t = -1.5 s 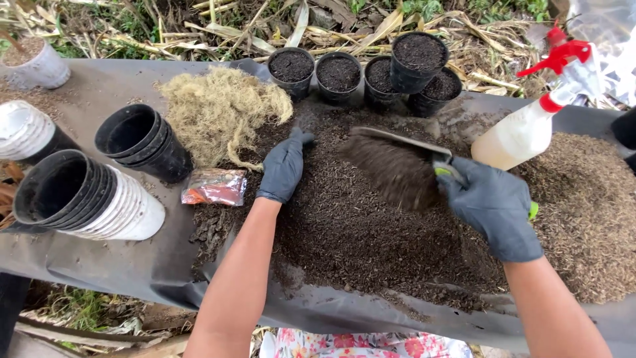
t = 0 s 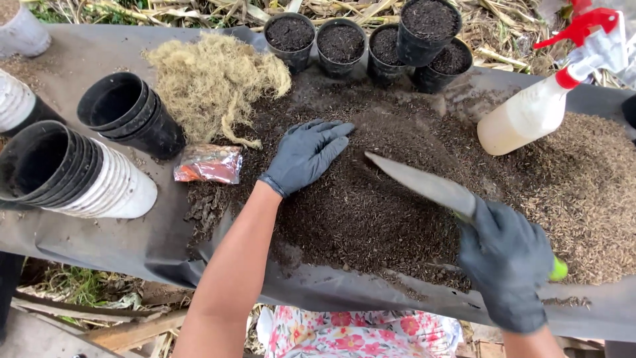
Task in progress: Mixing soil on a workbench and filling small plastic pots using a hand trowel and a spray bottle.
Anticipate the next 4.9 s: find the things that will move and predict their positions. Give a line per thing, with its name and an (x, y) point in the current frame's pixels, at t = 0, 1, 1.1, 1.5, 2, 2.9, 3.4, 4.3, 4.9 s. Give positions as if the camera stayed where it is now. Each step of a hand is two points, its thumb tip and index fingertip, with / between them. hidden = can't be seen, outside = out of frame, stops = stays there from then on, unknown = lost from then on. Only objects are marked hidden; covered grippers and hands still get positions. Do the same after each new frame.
metal hand trowel with green handle: (457, 202) (442, 205) (451, 210) (440, 256) (462, 162) (453, 123) (500, 200) (431, 156) (499, 125)
left hand: (344, 141)/(353, 124) (327, 128)/(349, 120) (327, 127)/(349, 119) (329, 125)/(348, 116) (325, 127)/(326, 105) (360, 128)/(350, 81) (327, 148)/(301, 122) (352, 126)/(372, 116) (319, 165)/(334, 153)
right hand: (473, 207)/(478, 215) (442, 221)/(449, 204) (457, 218)/(466, 210) (465, 261)/(452, 246) (472, 175)/(482, 180) (464, 147)/(464, 141) (505, 214)/(511, 232) (469, 154)/(441, 125) (512, 131)/(513, 133)

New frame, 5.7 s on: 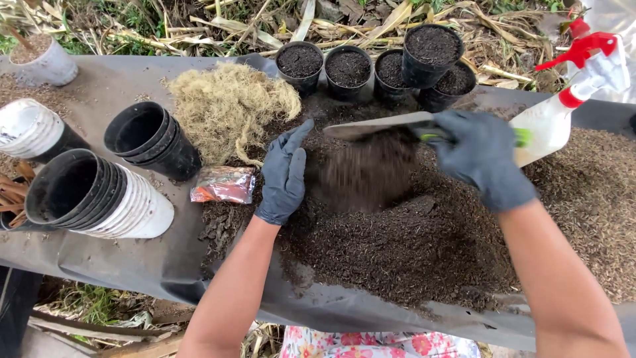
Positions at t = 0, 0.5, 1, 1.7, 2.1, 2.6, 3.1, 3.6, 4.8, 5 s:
metal hand trowel with green handle: (417, 125) (510, 221) (462, 321) (488, 218) (395, 260) (518, 192) (460, 175) (456, 143) (464, 197) (511, 192)
left hand: (300, 147)/(310, 118) (323, 162)/(333, 145) (323, 164)/(332, 147) (314, 158)/(328, 145) (308, 157)/(328, 143) (312, 156)/(303, 135) (357, 140)/(349, 133) (348, 120)/(346, 113) (329, 150)/(345, 142) (333, 150)/(345, 144)
right hand: (436, 142)/(428, 124) (524, 224)/(523, 216) (484, 329)/(474, 310) (488, 232)/(492, 231) (422, 265)/(410, 252) (514, 208)/(535, 225) (457, 198)/(459, 185) (465, 163)/(470, 155) (500, 199)/(472, 173) (557, 203)/(510, 170)

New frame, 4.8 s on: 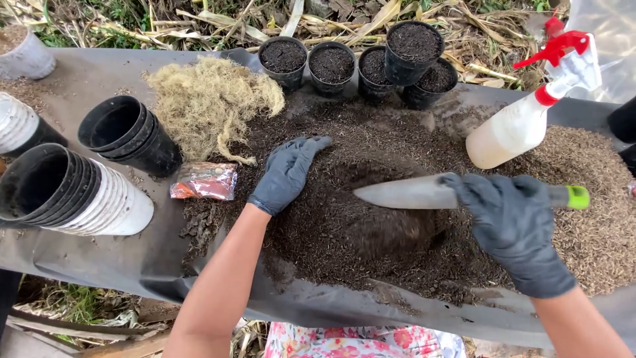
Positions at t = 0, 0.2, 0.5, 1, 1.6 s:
metal hand trowel with green handle: (447, 193) (491, 189) (470, 208) (455, 177) (447, 201)
right hand: (482, 195)/(454, 169) (535, 199)/(491, 167) (491, 204)/(481, 215) (477, 174)/(454, 165) (471, 209)/(453, 196)

